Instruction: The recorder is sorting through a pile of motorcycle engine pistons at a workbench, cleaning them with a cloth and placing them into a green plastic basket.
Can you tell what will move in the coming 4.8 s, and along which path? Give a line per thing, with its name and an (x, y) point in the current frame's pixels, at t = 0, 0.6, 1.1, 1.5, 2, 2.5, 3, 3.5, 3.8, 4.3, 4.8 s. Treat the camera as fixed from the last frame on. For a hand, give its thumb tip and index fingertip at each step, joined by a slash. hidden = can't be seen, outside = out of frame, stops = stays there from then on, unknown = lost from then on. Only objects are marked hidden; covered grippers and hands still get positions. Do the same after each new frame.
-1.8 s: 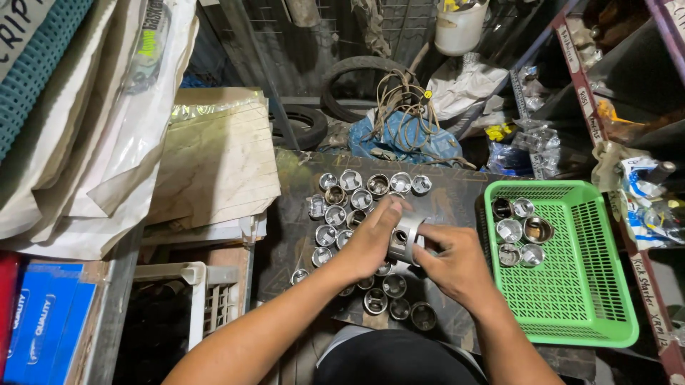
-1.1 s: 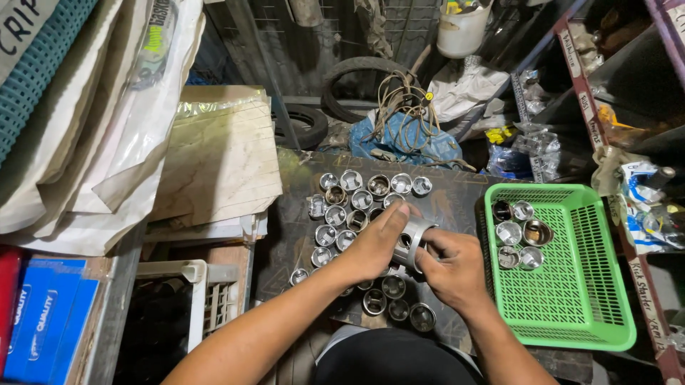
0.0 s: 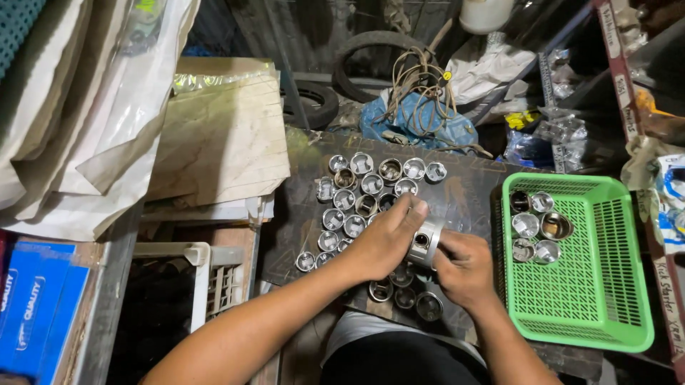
large silver piston: (426, 243) (423, 227) (427, 232) (429, 247) (429, 240) (425, 211) (427, 210) (404, 195) (415, 212) (411, 229) (404, 230)
grey-green cloth: hidden (456, 197) (438, 269) (442, 278) (445, 275) (439, 260) (404, 263) (430, 247) (429, 246) (437, 245) (431, 247)
steel piston pin: hidden hidden hidden hidden hidden hidden hidden (457, 210) (443, 222) stops
left hand: (423, 208)/(425, 214) (435, 262)/(426, 205) (398, 215)/(433, 195) (414, 227)/(435, 216) (426, 257)/(427, 206) (426, 212)/(418, 235) (426, 218)/(413, 232) (413, 205)/(399, 193) (395, 182)/(417, 192) (417, 211)/(400, 237) (408, 207)/(384, 242)
right hand: (425, 244)/(424, 252) (489, 207)/(489, 194) (455, 224)/(437, 215) (419, 250)/(421, 242) (436, 240)/(432, 234) (446, 212)/(437, 209) (435, 210)/(431, 218) (493, 201)/(466, 203) (446, 221)/(449, 209) (456, 214)/(450, 209) (447, 221)/(438, 212)

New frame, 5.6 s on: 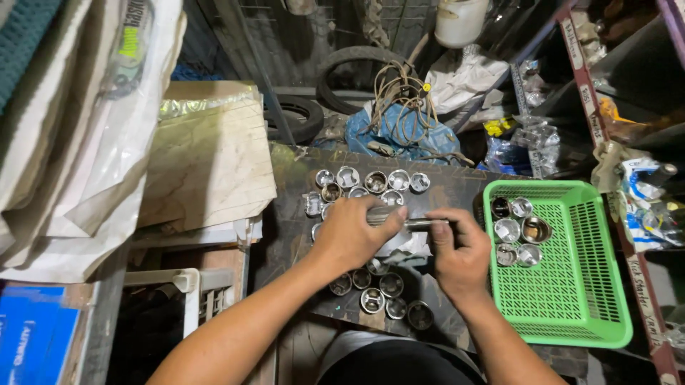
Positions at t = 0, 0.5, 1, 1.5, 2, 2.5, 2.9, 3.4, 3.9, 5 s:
large silver piston: (390, 230) (399, 239) (420, 239) (412, 236) (371, 196) (367, 193) (368, 196) (369, 200) (377, 203) (364, 201)
grey-green cloth: (407, 255) (418, 261) (429, 287) (425, 274) (388, 265) (381, 274) (368, 305) (381, 273) (389, 285) (378, 265)
steel piston pin: (423, 225) (434, 230) (441, 204) (435, 204) (411, 211) (386, 222) (390, 229) (384, 231) (391, 237) (401, 214)
left hand: (404, 216)/(386, 216) (406, 212)/(393, 234) (396, 196)/(426, 264) (390, 200)/(419, 263) (342, 155)/(379, 171) (349, 165)/(365, 174) (350, 169)/(378, 171) (349, 179)/(377, 178) (358, 184)/(386, 183) (350, 176)/(364, 180)
right hand: (438, 221)/(428, 218) (453, 222)/(436, 219) (441, 212)/(432, 181) (433, 206)/(426, 194) (416, 216)/(408, 200) (396, 230)/(395, 256) (402, 227)/(402, 254) (394, 238)/(391, 263) (400, 242)/(401, 264) (419, 211)/(393, 216)

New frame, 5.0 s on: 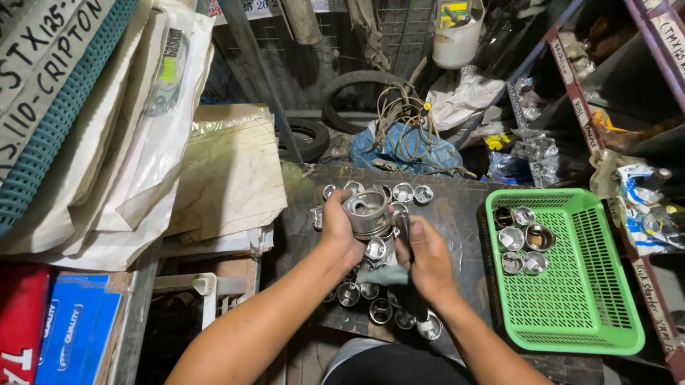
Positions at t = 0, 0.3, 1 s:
left hand: (353, 190)/(367, 193) (340, 184)/(354, 187) (341, 193)/(366, 192)
right hand: (421, 221)/(395, 227) (399, 236)/(403, 225) (397, 240)/(397, 226)

